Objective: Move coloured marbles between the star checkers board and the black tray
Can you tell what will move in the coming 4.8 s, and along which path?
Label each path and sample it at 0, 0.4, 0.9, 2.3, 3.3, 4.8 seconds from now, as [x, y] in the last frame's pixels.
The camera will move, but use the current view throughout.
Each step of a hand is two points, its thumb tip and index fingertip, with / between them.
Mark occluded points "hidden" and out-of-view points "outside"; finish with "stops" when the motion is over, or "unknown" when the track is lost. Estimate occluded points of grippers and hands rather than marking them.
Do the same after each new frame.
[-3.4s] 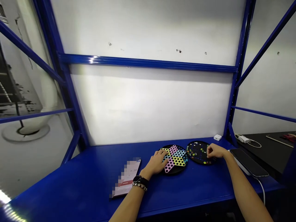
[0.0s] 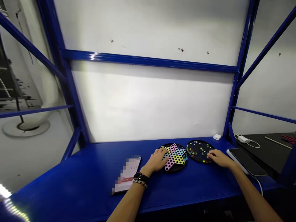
right hand: [207, 154]/[209, 160] [199, 154]/[200, 161] [192, 156]/[195, 158] [204, 137]/[207, 143] [193, 154]/[192, 154] [192, 156]/[194, 158]

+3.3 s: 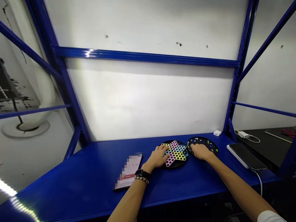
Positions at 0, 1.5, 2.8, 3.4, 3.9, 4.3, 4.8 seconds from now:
right hand: [193, 150]/[193, 150] [193, 152]/[195, 154] [165, 164]/[167, 164] [168, 183]/[168, 166] [180, 163]/[183, 148] [177, 184]/[174, 162] [194, 155]/[193, 148]

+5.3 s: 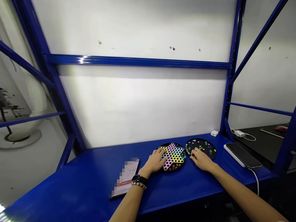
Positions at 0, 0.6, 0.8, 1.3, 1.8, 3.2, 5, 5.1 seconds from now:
right hand: [191, 157]/[191, 158] [192, 159]/[194, 158] [191, 158]/[195, 157] [192, 141]/[193, 144] [190, 142]/[192, 146] [209, 146]/[212, 151] unknown

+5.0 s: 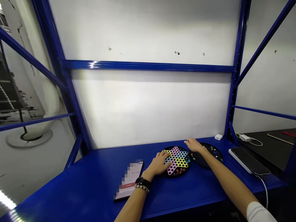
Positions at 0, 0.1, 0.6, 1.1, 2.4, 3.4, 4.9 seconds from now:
star checkers board: [176, 161] [176, 162] [176, 166] stops

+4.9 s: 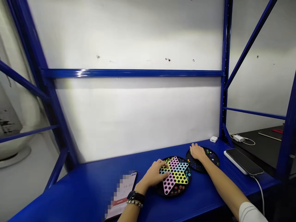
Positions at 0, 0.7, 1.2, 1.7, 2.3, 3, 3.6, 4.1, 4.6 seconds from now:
left hand: [168, 173]/[168, 170] [169, 173]/[169, 170] [166, 166]/[167, 166] [166, 165]/[167, 167] [166, 166]/[167, 167] [166, 166]/[166, 167] [167, 165]/[167, 167] [167, 165]/[167, 167] [162, 158]/[162, 162]
right hand: [191, 147]/[193, 147] [191, 147]/[193, 149] [191, 149]/[193, 150] [199, 138]/[199, 144] [196, 147]/[197, 150] [194, 149]/[195, 151] [187, 152]/[188, 154] [185, 155]/[187, 156] [174, 157]/[175, 161]

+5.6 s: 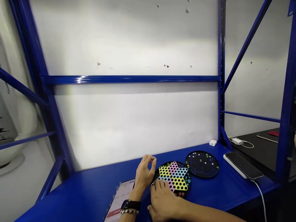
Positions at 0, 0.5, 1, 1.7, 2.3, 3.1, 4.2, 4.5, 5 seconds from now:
left hand: [155, 158]/[156, 161] [157, 160]/[158, 163] [159, 162]/[160, 164] [161, 163]/[161, 166] [161, 163]/[162, 167] stops
right hand: [147, 213]/[149, 193] [165, 200]/[164, 175] [214, 168]/[209, 166] [201, 155]/[203, 157] [206, 143]/[209, 151] [192, 154]/[195, 158] [186, 158]/[187, 160] [197, 144]/[195, 149] [188, 159]/[189, 162]

